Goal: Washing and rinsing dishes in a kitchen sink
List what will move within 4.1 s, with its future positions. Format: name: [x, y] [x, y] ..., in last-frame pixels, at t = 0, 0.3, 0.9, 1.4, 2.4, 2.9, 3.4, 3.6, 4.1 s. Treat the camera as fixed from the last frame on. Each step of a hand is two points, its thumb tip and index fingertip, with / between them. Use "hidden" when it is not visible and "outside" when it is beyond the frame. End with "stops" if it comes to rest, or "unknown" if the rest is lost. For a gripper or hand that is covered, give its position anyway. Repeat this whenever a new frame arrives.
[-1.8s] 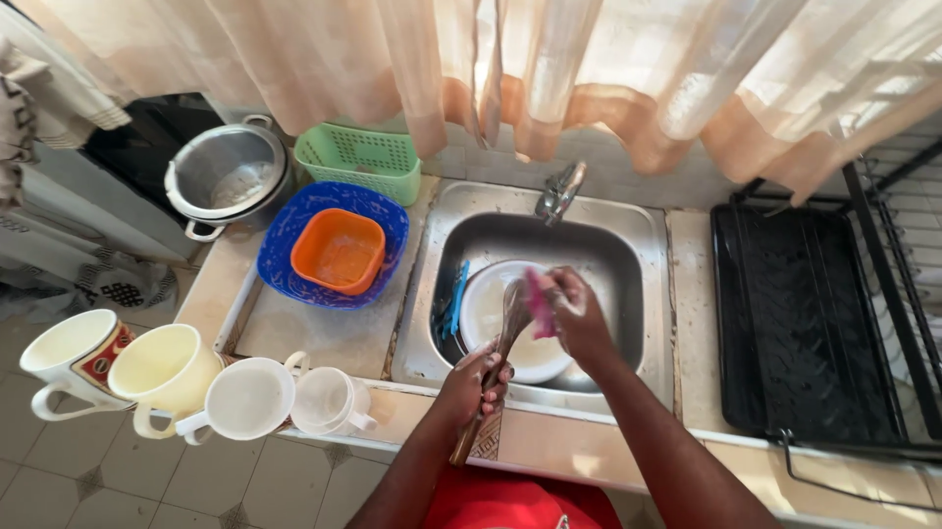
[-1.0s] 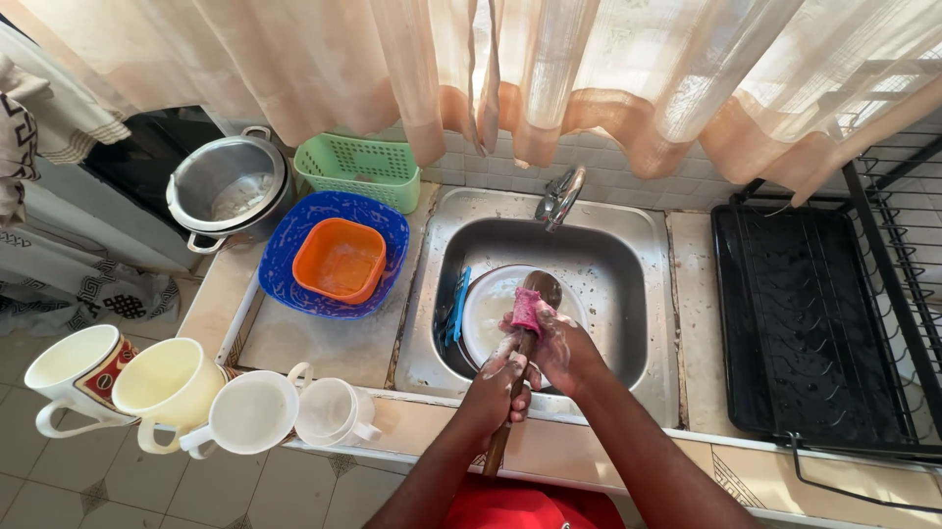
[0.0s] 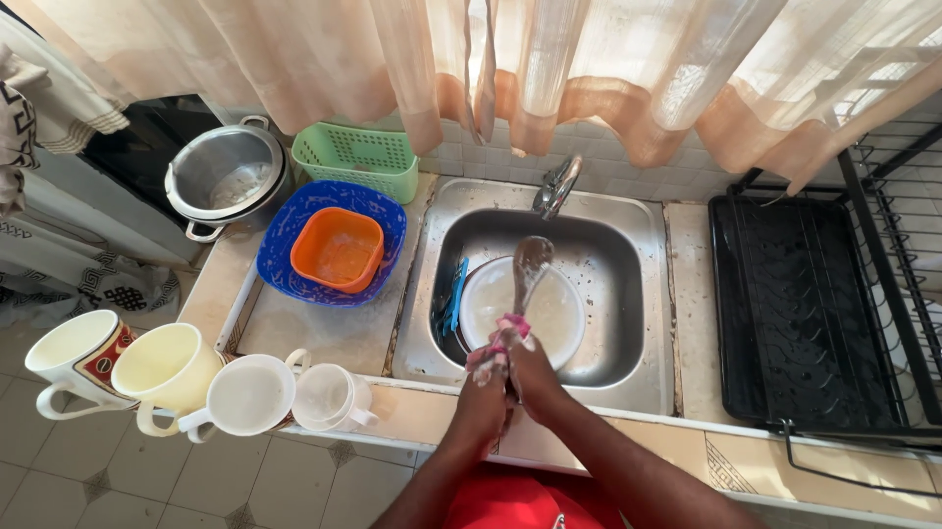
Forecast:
wooden spoon: [517, 326] [534, 340] [535, 345] [531, 341] [524, 359] [524, 372] [509, 359] stops
pink scrubbing cloth: [509, 328] [561, 271] [555, 283] [557, 251] [561, 288] [550, 342] [499, 372] [521, 355] [537, 333]
left hand: [500, 354]/[517, 376] [519, 366]/[530, 403] [525, 377]/[529, 411] [522, 375]/[522, 407] [502, 389]/[479, 426] [497, 390]/[467, 410] [495, 376]/[478, 402] [485, 384]/[482, 409] [484, 378]/[491, 403]
right hand: [505, 324]/[486, 328] [555, 274]/[542, 276] [558, 284]/[547, 279] [549, 242]/[544, 260] [561, 313]/[571, 307] [556, 375]/[562, 379] [500, 376]/[513, 367] [515, 365]/[520, 353] [527, 333]/[515, 316]

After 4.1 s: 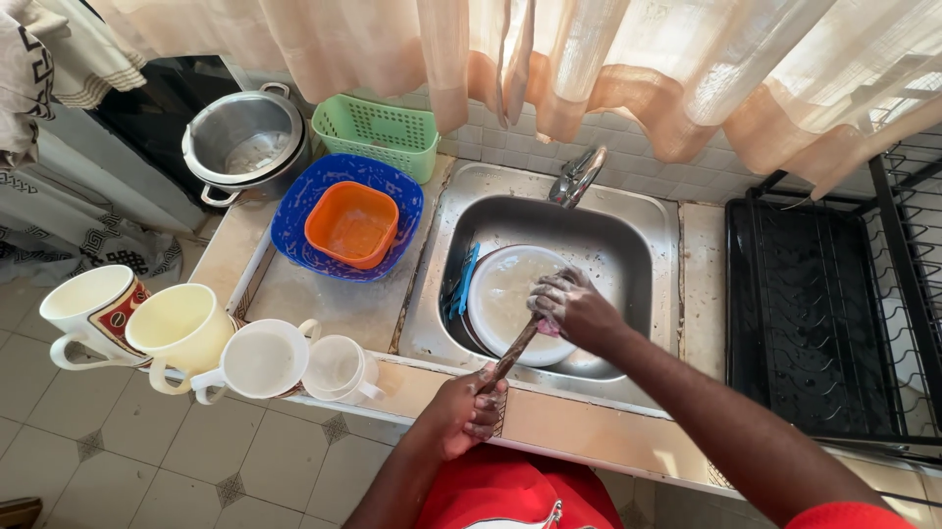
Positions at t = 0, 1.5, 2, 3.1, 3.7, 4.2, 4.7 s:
wooden spoon: [515, 350] [535, 327] [550, 326] [569, 308] [557, 321] [560, 334] [542, 332]
pink scrubbing cloth: [548, 322] [539, 310] [550, 308] [528, 340] [548, 322] [569, 292] [542, 305]
left hand: [495, 363]/[500, 387] [520, 356]/[526, 381] [537, 357]/[541, 379] [531, 377]/[530, 390] [535, 360]/[535, 393] [541, 381]/[543, 413] [541, 345]/[552, 371]
right hand: [538, 322]/[527, 304] [549, 312]/[560, 305] [557, 296]/[541, 295] [536, 316]/[525, 330] [557, 296]/[534, 313] [582, 270]/[564, 276] [551, 295]/[535, 310]

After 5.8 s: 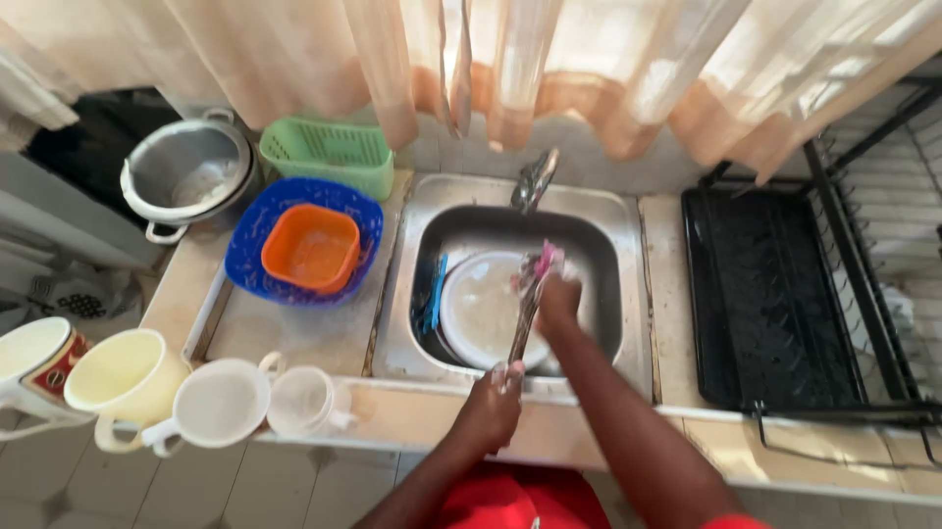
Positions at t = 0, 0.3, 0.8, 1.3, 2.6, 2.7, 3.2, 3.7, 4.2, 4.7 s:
wooden spoon: [523, 329] [518, 337] [491, 373] [482, 389] [348, 272] [354, 271] [340, 273] stops
pink scrubbing cloth: [543, 263] [535, 260] [522, 312] [515, 342] [556, 324] [558, 324] [561, 325] [550, 325] [554, 332] [553, 335]
left hand: [518, 358]/[519, 391] [510, 368]/[514, 388] [496, 390]/[470, 413] [485, 415]/[464, 432] [373, 291]/[382, 287] [371, 284]/[375, 273] [339, 288]/[358, 269] [352, 346]/[387, 321] [483, 308]/[449, 311] [457, 294]/[435, 296]
right hand: [537, 257]/[534, 259] [549, 269]/[534, 269] [511, 314]/[541, 325] [507, 339]/[547, 350] [570, 298]/[556, 317] [568, 301]/[555, 322] [569, 303]/[560, 325] [555, 316]/[543, 321] [556, 320]/[543, 328] [548, 325]/[542, 331]

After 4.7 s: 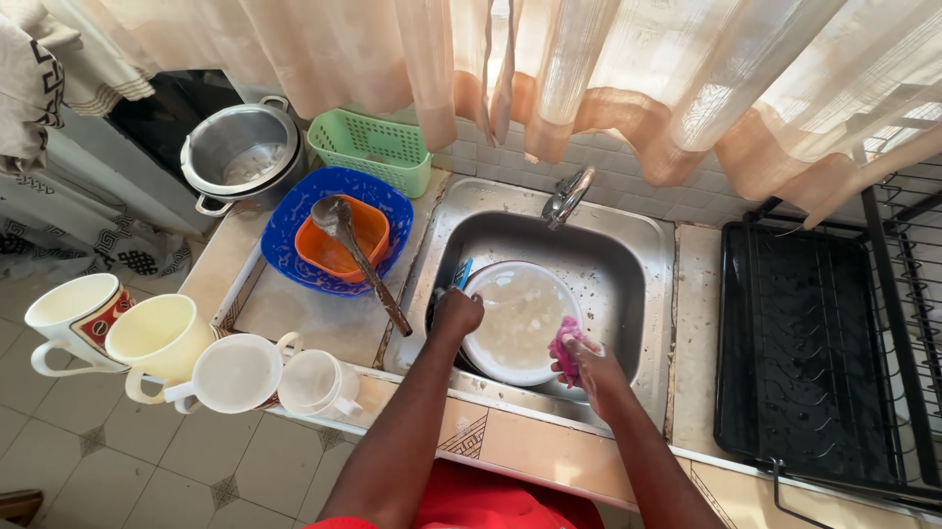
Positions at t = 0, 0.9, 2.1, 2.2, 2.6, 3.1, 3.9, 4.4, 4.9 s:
pink scrubbing cloth: [568, 350] [559, 317] [521, 343] [514, 351] [522, 330] [566, 316] [506, 287] [506, 291] [516, 311]
small metal spoon: hidden hidden hidden hidden [534, 298] [502, 306] [500, 318] [498, 320] [508, 327]
left hand: [478, 295]/[456, 294] [462, 308]/[464, 320] [509, 307]/[507, 313] [497, 297]/[486, 315] [514, 316]/[506, 317] [491, 343]/[500, 351] [489, 340]/[502, 347] [489, 343]/[500, 352] [502, 350]/[505, 364]
right hand: [564, 339]/[557, 343] [555, 327]/[561, 318] [503, 359]/[498, 354] [501, 370]/[486, 365] [525, 312]/[514, 318] [562, 309]/[562, 304] [508, 305]/[510, 299] [532, 312]/[520, 305] [536, 296]/[512, 298]

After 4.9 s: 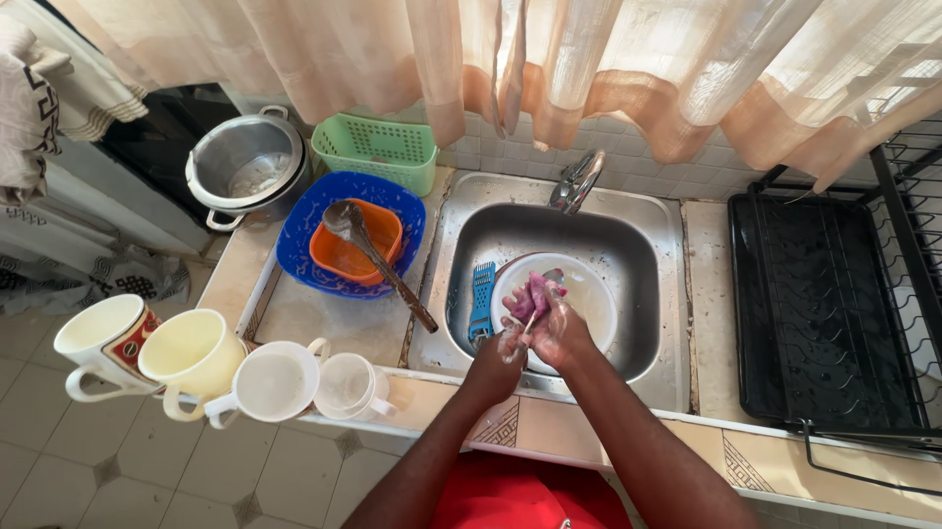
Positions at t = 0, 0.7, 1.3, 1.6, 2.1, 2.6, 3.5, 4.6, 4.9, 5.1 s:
pink scrubbing cloth: [534, 298] [555, 287] [560, 282] [576, 290] [574, 291] [525, 311] [540, 310] [576, 329] [584, 327] [591, 332]
small metal spoon: [530, 314] [541, 319] [544, 319] [547, 319] [542, 320] [546, 291] [518, 293] [365, 276] stops
left hand: [526, 338]/[530, 351] [527, 337]/[534, 353] [530, 341]/[536, 359] [525, 343]/[528, 363] [509, 336]/[518, 356] [513, 335]/[524, 352] [502, 341]/[518, 350] [366, 283]/[380, 278] [427, 268]/[455, 272] [490, 309]/[490, 312]
right hand: [553, 282]/[530, 286] [561, 274]/[555, 276] [562, 286]/[561, 273] [556, 300]/[552, 282] [578, 294]/[561, 290] [522, 301]/[523, 299] [548, 295]/[538, 291] [584, 313]/[573, 311] [595, 307]/[585, 309] [599, 303]/[590, 316]

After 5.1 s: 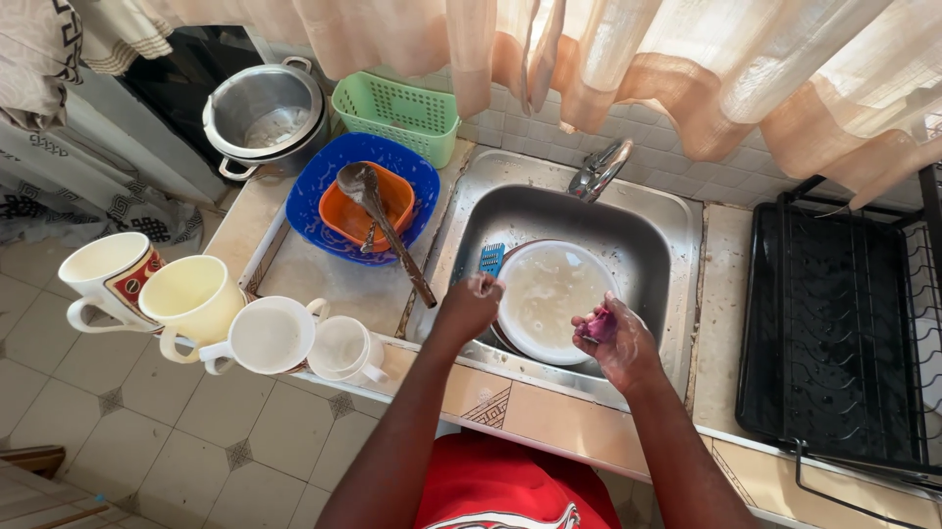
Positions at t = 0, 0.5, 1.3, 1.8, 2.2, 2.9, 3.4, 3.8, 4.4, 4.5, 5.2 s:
pink scrubbing cloth: [598, 325] [602, 329] [595, 331] [609, 329] [604, 284] [554, 270] [515, 302] [526, 273] [522, 271] [539, 258] [503, 321]
blue plastic grater: [489, 266] [489, 266] [515, 269] [512, 268] [516, 260] [535, 281] [516, 272] [524, 291] [514, 289] [519, 295] [508, 268]
left hand: [499, 289]/[498, 292] [493, 305]/[482, 276] [505, 311]/[499, 273] [487, 290]/[489, 283] [484, 281]/[488, 272] [526, 323]/[524, 285] [499, 272]/[532, 285] [516, 288]/[538, 302] [511, 284]/[526, 299] [516, 282]/[539, 302] [503, 277]/[523, 293]
right hand: [610, 296]/[599, 309] [614, 313]/[606, 313] [605, 313]/[597, 315] [607, 324]/[610, 312] [603, 290]/[601, 283] [553, 272]/[555, 271] [518, 303]/[515, 297] [536, 277]/[533, 273] [524, 281]/[522, 274] [545, 262]/[543, 251] [512, 326]/[509, 318]

